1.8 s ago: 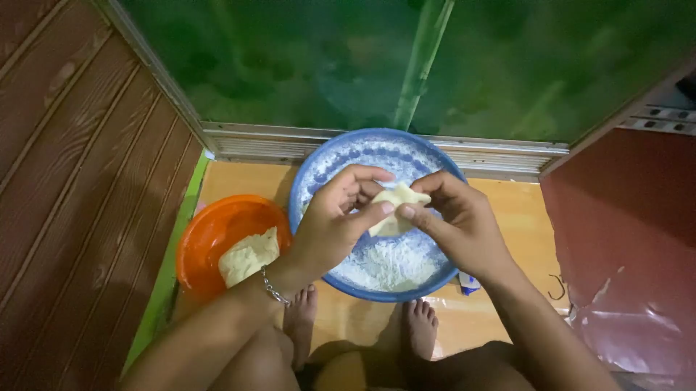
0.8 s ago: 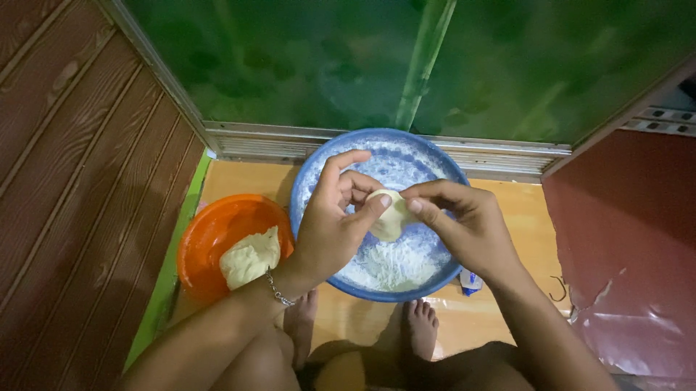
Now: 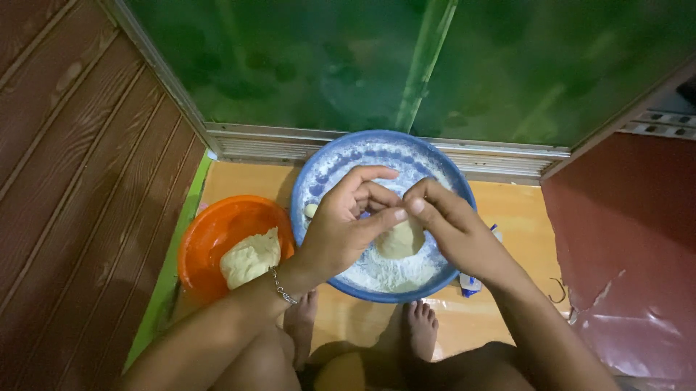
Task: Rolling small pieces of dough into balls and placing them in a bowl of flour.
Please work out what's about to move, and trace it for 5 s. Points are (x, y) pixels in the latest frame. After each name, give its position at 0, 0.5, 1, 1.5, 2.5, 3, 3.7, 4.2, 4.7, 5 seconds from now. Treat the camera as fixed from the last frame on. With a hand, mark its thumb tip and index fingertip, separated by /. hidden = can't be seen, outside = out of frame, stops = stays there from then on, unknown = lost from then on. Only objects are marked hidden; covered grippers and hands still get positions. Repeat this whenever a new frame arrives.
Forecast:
small piece of pale dough: (399, 236) (412, 220) (403, 217) (396, 214) (441, 262) (400, 258) (398, 271) (385, 267) (386, 267) (398, 254)
left hand: (403, 217)/(396, 175) (392, 200)/(399, 207) (400, 211)/(399, 194) (397, 203)/(390, 174) (396, 128)/(485, 132) (352, 243)/(401, 229) (355, 249)/(404, 242) (337, 247)/(388, 224) (347, 250)/(379, 219) (387, 257)/(399, 239)
right hand: (416, 200)/(405, 213) (424, 194)/(422, 203) (417, 198)/(416, 199) (419, 200)/(416, 197) (429, 225)/(425, 215) (415, 232)/(408, 229) (405, 261)/(406, 255) (400, 254)/(399, 236) (400, 256)/(398, 245) (411, 245)/(409, 234)

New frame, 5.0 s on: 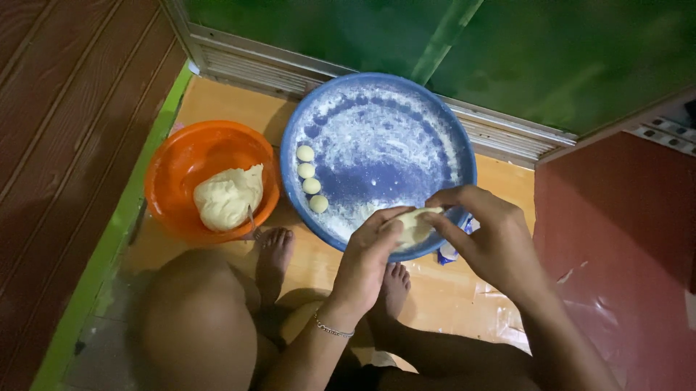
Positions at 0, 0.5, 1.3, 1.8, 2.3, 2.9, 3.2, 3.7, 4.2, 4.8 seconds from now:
small piece of pale dough: (412, 227) (398, 227) (406, 230) (403, 236) (406, 236) (407, 230) (400, 224) (404, 226) (399, 225) (397, 226)
left hand: (399, 228)/(411, 209) (394, 225)/(396, 208) (419, 242)/(409, 214) (397, 227)/(395, 212) (406, 234)/(398, 220) (396, 231)/(389, 203) (398, 225)/(397, 213) (404, 232)/(397, 214) (398, 227)/(394, 211) (404, 228)/(395, 220)
right hand: (431, 219)/(431, 207) (405, 239)/(408, 224) (419, 221)/(419, 216) (415, 231)/(408, 228) (417, 227)/(412, 220) (420, 229)/(421, 215) (414, 234)/(410, 222) (421, 226)/(420, 216) (415, 229)/(407, 224) (408, 233)/(402, 223)

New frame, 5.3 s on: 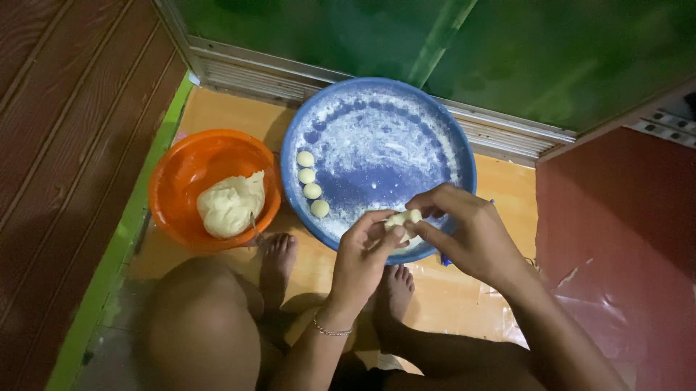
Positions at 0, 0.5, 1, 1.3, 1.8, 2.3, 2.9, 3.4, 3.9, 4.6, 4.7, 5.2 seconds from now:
right hand: (414, 230)/(409, 208) (404, 237)/(399, 212) (406, 230)/(399, 221) (404, 232)/(404, 217) (405, 235)/(402, 219) (409, 232)/(414, 213) (406, 236)/(401, 231) (413, 227)/(412, 218) (407, 233)/(410, 207) (411, 232)/(408, 218) (410, 233)/(408, 210) (408, 228)/(404, 220)

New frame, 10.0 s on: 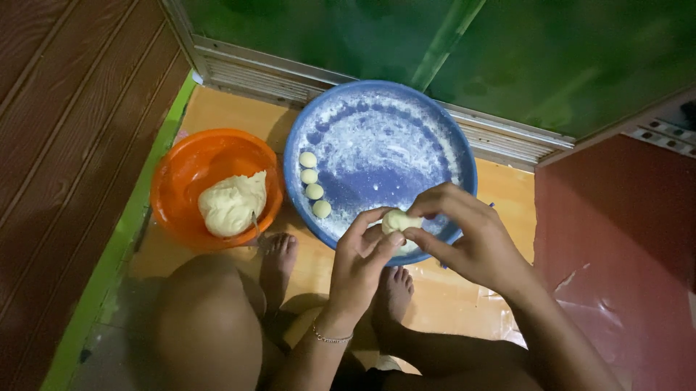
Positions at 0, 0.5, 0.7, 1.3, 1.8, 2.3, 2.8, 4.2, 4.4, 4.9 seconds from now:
right hand: (411, 232)/(410, 215) (413, 232)/(405, 225) (410, 236)/(403, 225) (407, 235)/(402, 225) (413, 230)/(409, 220) (412, 232)/(412, 219) (407, 234)/(407, 212) (410, 235)/(405, 232) (409, 235)/(412, 215) (412, 235)/(408, 232)

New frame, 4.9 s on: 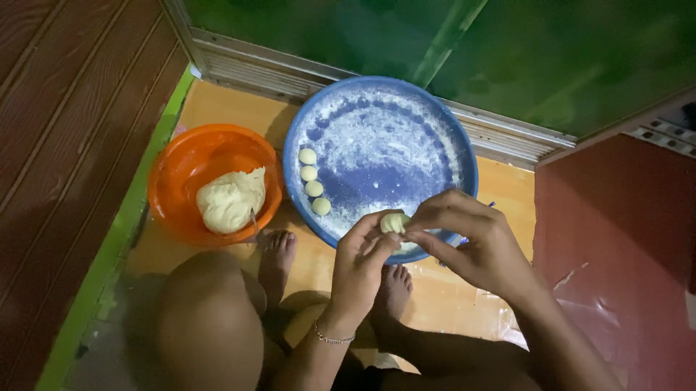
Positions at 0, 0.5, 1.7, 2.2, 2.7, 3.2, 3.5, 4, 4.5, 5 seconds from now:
small piece of pale dough: (395, 224) (400, 219) (400, 224) (394, 219) (398, 219) (395, 223) (401, 221) (416, 198) (426, 126) (432, 131)
left hand: (396, 235)/(400, 216) (406, 231)/(401, 211) (402, 237)/(401, 218) (402, 231)/(401, 218) (402, 233)/(402, 214) (402, 233)/(404, 215) (403, 231)/(392, 201) (421, 213)/(417, 187) (424, 132)/(425, 125) (437, 134)/(433, 125)
right hand: (414, 235)/(409, 232) (415, 225)/(417, 214) (411, 232)/(411, 211) (413, 231)/(405, 220) (416, 228)/(418, 214) (412, 232)/(408, 225) (413, 227)/(418, 213) (417, 207)/(427, 183) (444, 141)/(445, 128) (436, 146)/(450, 125)

